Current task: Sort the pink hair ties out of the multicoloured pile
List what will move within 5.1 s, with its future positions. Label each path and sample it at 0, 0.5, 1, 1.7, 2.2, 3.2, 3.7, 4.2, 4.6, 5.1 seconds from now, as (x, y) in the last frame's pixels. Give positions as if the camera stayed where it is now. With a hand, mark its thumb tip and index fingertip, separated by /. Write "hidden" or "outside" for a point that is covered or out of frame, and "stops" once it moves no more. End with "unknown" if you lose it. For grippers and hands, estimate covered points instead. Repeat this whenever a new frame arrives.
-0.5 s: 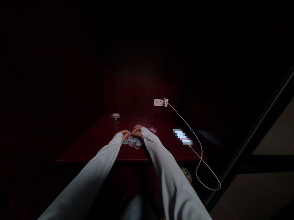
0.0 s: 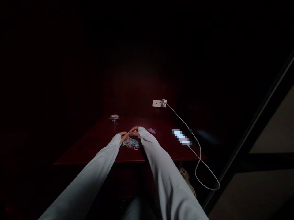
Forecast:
pink hair tie: (130, 133) (129, 134) (129, 134) (129, 134) (129, 134) (129, 134) (134, 131) (161, 128) hidden hidden
right hand: (127, 134)/(129, 134) (127, 134)/(129, 135) (127, 135)/(130, 135) (126, 135)/(129, 136) (128, 134)/(130, 134) (126, 134)/(129, 136) (133, 131)/(133, 133) (162, 127)/(161, 128) (159, 129)/(159, 130) (161, 130)/(161, 132)

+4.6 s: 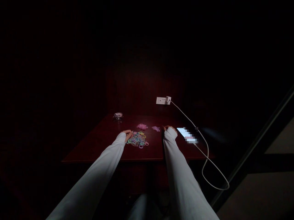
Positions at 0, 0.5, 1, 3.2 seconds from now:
left hand: (135, 131)/(132, 136) (134, 132)/(131, 136) (133, 132)/(131, 137) (124, 132)/(128, 131)
right hand: (164, 127)/(164, 128) (167, 128)/(166, 130) (164, 131)/(162, 130) (141, 129)/(139, 129)

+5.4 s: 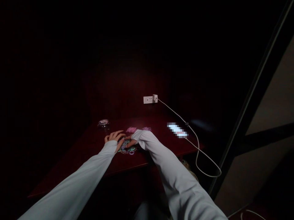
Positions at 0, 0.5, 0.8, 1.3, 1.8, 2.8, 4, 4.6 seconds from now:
left hand: (122, 137)/(125, 135) (118, 129)/(119, 129) (118, 130)/(116, 132) (116, 126)/(118, 134) (116, 131)/(112, 139) (115, 124)/(115, 136) (117, 129)/(115, 137) (121, 130)/(121, 138)
right hand: (122, 145)/(119, 139) (121, 141)/(121, 138) (123, 143)/(120, 143) (120, 136)/(122, 135) (121, 139)/(120, 136) (119, 139)/(119, 139) unknown

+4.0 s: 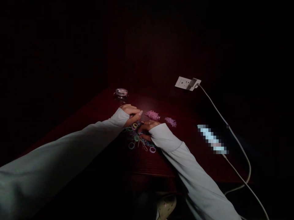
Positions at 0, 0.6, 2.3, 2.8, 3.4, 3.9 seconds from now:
small bunch of pink hair ties: (141, 112) (145, 118) (144, 116) (139, 107) (141, 112) (142, 114)
left hand: (141, 112)/(135, 121) (147, 116)/(142, 125) unknown

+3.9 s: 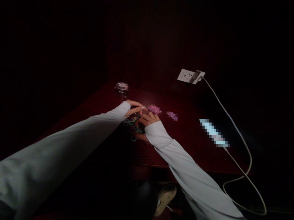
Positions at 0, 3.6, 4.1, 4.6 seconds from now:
small bunch of pink hair ties: (143, 108) (149, 112) stops
left hand: (145, 108)/(146, 112) (153, 110)/(149, 114) (154, 110)/(149, 116) (155, 111)/(147, 104)
right hand: (132, 133)/(135, 125) (153, 109)/(152, 119) (151, 109)/(154, 115) (147, 106)/(144, 105)

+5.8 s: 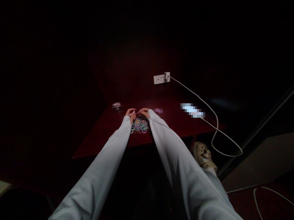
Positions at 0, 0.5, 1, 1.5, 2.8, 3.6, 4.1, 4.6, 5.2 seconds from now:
small bunch of pink hair ties: (135, 112) (134, 112) (133, 112) (134, 113) (134, 114) (135, 113) (135, 112) (134, 113) (143, 112)
right hand: (135, 111)/(138, 114) (131, 121)/(136, 123) (129, 116)/(134, 120) (132, 114)/(134, 118) (130, 116)/(137, 119) unknown

